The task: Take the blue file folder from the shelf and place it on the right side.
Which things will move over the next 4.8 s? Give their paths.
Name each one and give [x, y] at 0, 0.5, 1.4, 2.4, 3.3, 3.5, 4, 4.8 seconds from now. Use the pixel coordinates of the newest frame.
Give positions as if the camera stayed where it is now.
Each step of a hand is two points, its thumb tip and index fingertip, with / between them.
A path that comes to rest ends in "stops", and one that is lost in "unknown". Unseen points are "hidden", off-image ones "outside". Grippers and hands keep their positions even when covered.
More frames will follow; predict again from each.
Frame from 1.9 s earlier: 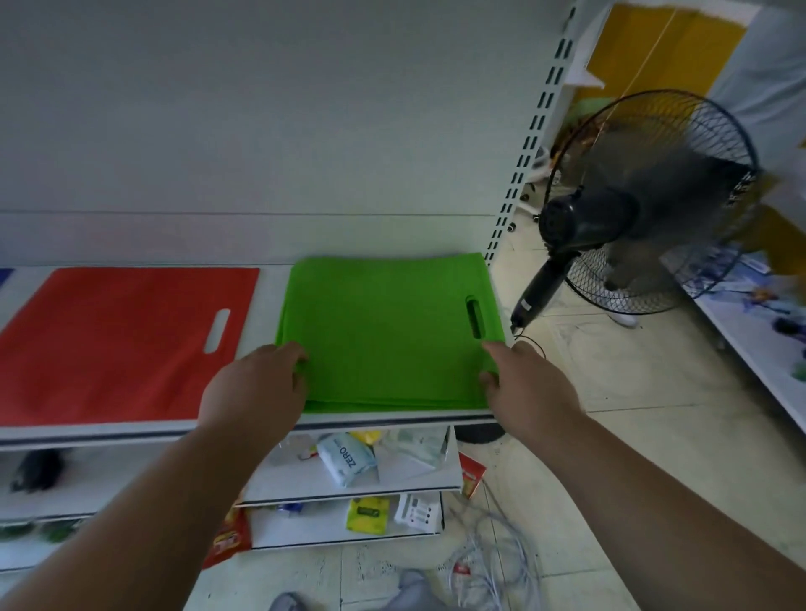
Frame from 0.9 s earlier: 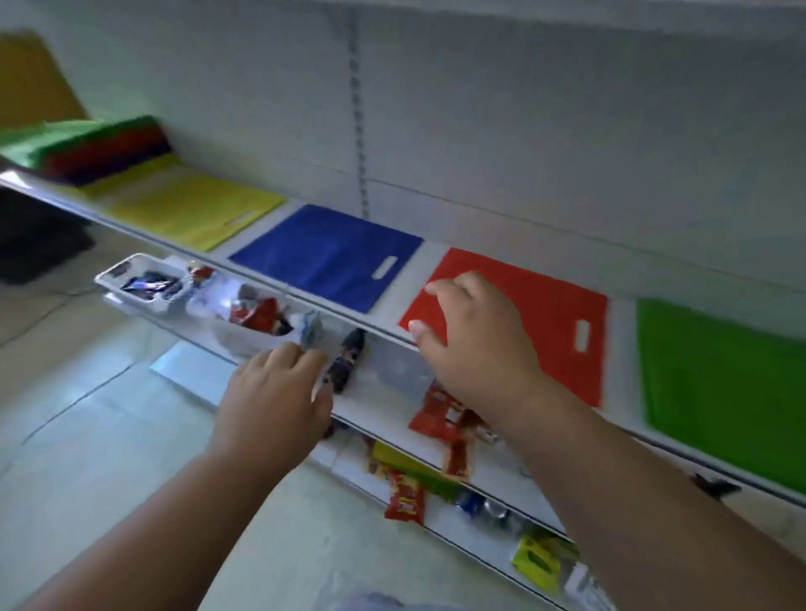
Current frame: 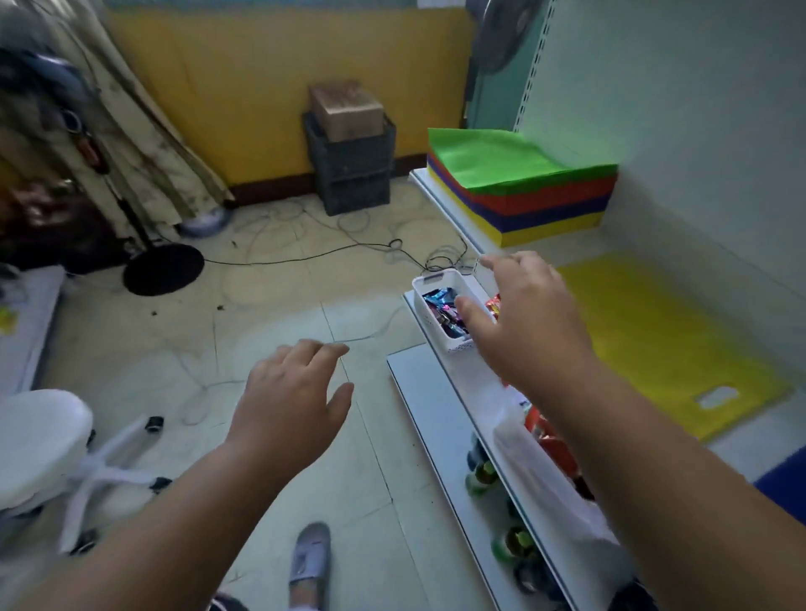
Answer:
green non-woven bags: [508, 160] [508, 160] [497, 168] [477, 173] [630, 285] [780, 447] hidden hidden
left hand: [347, 384]/[340, 353] [372, 206]/[377, 190] [432, 128]/[432, 135] [414, 131]/[419, 129] [485, 204]/[498, 206] [580, 293]/[600, 298] outside unknown
right hand: [462, 292]/[484, 257] [467, 166]/[497, 156] [470, 154]/[496, 164] [452, 161]/[483, 165] [563, 341]/[619, 317] [704, 599]/[803, 583] unknown

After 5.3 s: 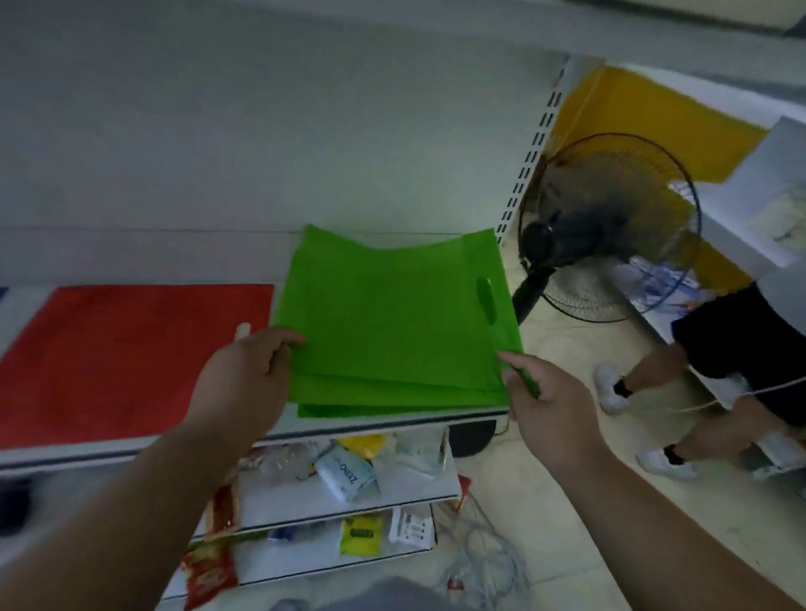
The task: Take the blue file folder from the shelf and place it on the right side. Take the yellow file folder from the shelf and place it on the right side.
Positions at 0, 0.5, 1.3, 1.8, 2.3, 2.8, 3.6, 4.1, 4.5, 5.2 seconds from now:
green non-woven bags: [397, 321] [395, 339] [391, 327] stops
left hand: [279, 345]/[303, 338] [310, 380]/[323, 354] [301, 430]/[296, 401] outside unknown
right hand: [508, 370]/[498, 350] [506, 368]/[503, 342] [416, 357]/[417, 326] outside unknown

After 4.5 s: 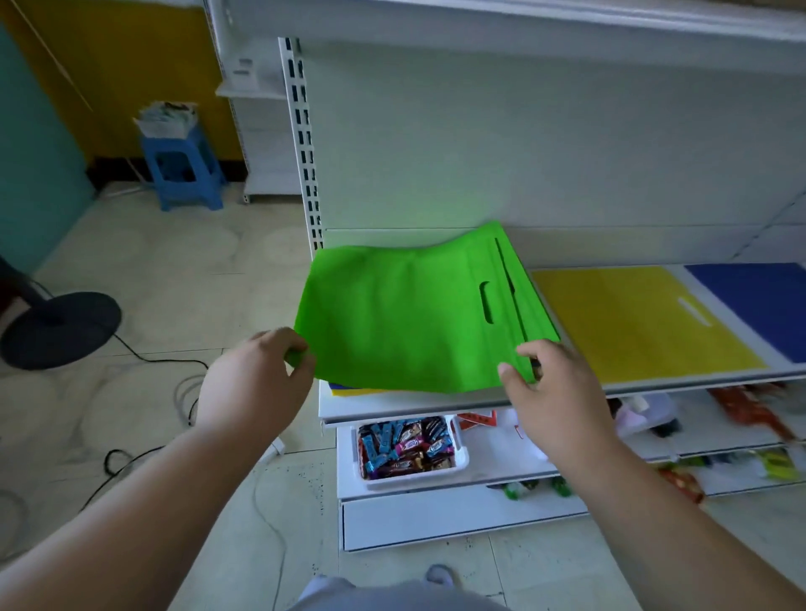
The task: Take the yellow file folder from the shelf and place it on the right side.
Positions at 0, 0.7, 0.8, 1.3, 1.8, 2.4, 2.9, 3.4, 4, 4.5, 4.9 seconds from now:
green non-woven bags: [409, 315] [508, 295] [611, 305] outside outside outside outside outside outside stops
left hand: [301, 348]/[301, 347] [397, 364]/[419, 328] [498, 367]/[518, 332] outside outside outside outside outside outside outside outside
right hand: [501, 362]/[517, 352] [623, 367]/[627, 321] [734, 389]/[736, 340] outside outside outside outside outside outside outside outside

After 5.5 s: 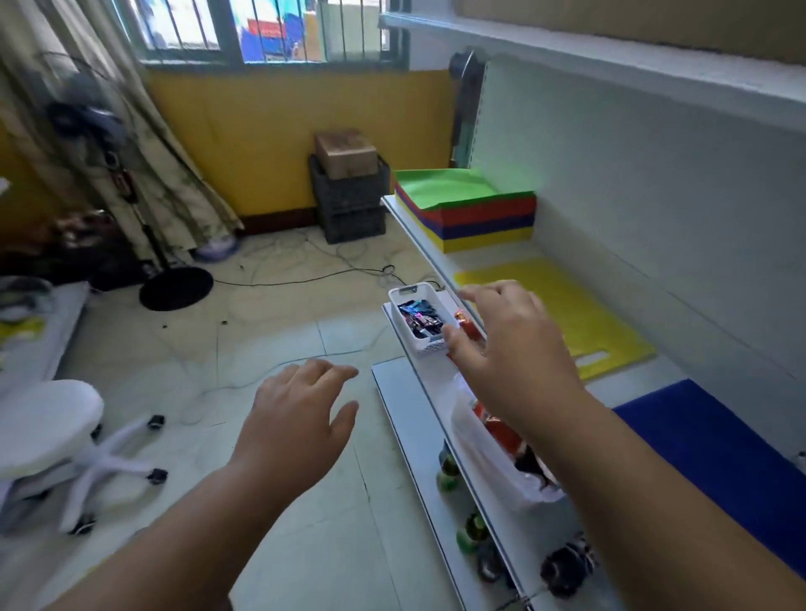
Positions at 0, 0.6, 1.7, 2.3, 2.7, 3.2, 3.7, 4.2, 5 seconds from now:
green non-woven bags: [453, 188] [453, 188] [453, 188] [439, 192] [432, 192] [427, 174] [491, 359] outside hidden
left hand: [351, 403]/[351, 377] [320, 227]/[327, 214] [395, 169]/[406, 168] [399, 165]/[406, 163] [394, 166]/[397, 164] [381, 158]/[383, 146] [437, 274]/[447, 262] [693, 607]/outside unknown
right hand: [450, 323]/[460, 286] [384, 188]/[404, 182] [427, 191]/[443, 197] [424, 190]/[443, 189] [418, 194]/[436, 191] [397, 187]/[417, 173] [374, 447]/[417, 450] unknown

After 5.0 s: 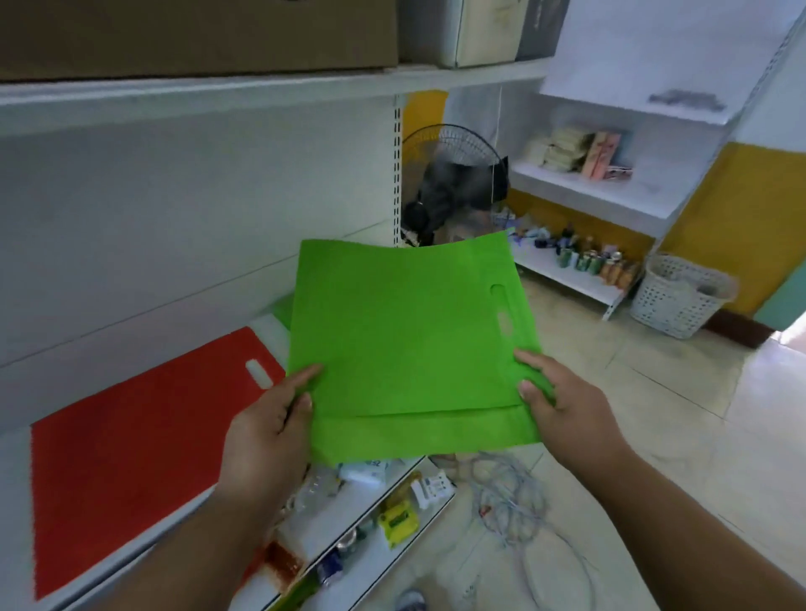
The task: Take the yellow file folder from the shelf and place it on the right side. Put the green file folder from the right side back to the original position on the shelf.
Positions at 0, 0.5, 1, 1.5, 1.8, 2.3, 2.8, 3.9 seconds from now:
green non-woven bags: [413, 346] [393, 285] [381, 308] [378, 311] [369, 304] stops
left hand: [303, 398]/[324, 368] [330, 318]/[334, 296] [344, 350]/[344, 335] [347, 363]/[336, 344] [358, 352]/[345, 347] outside unknown
right hand: [520, 386]/[512, 352] [473, 280]/[463, 264] [451, 289]/[435, 271] [457, 295]/[440, 281] [435, 292]/[424, 270] [93, 504]/[84, 454] unknown

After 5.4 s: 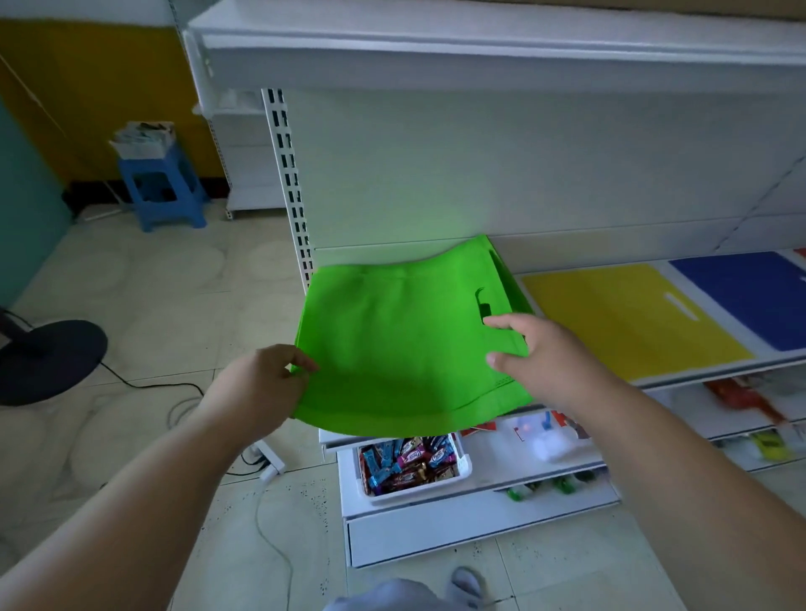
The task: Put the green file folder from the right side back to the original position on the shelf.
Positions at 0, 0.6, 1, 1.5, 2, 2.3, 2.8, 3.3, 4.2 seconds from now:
green non-woven bags: [405, 343] [649, 365] outside outside outside outside outside outside outside
left hand: [297, 376]/[317, 373] [509, 398]/[536, 383] outside outside outside outside outside outside outside
right hand: [488, 356]/[484, 317] outside outside outside outside outside outside outside outside

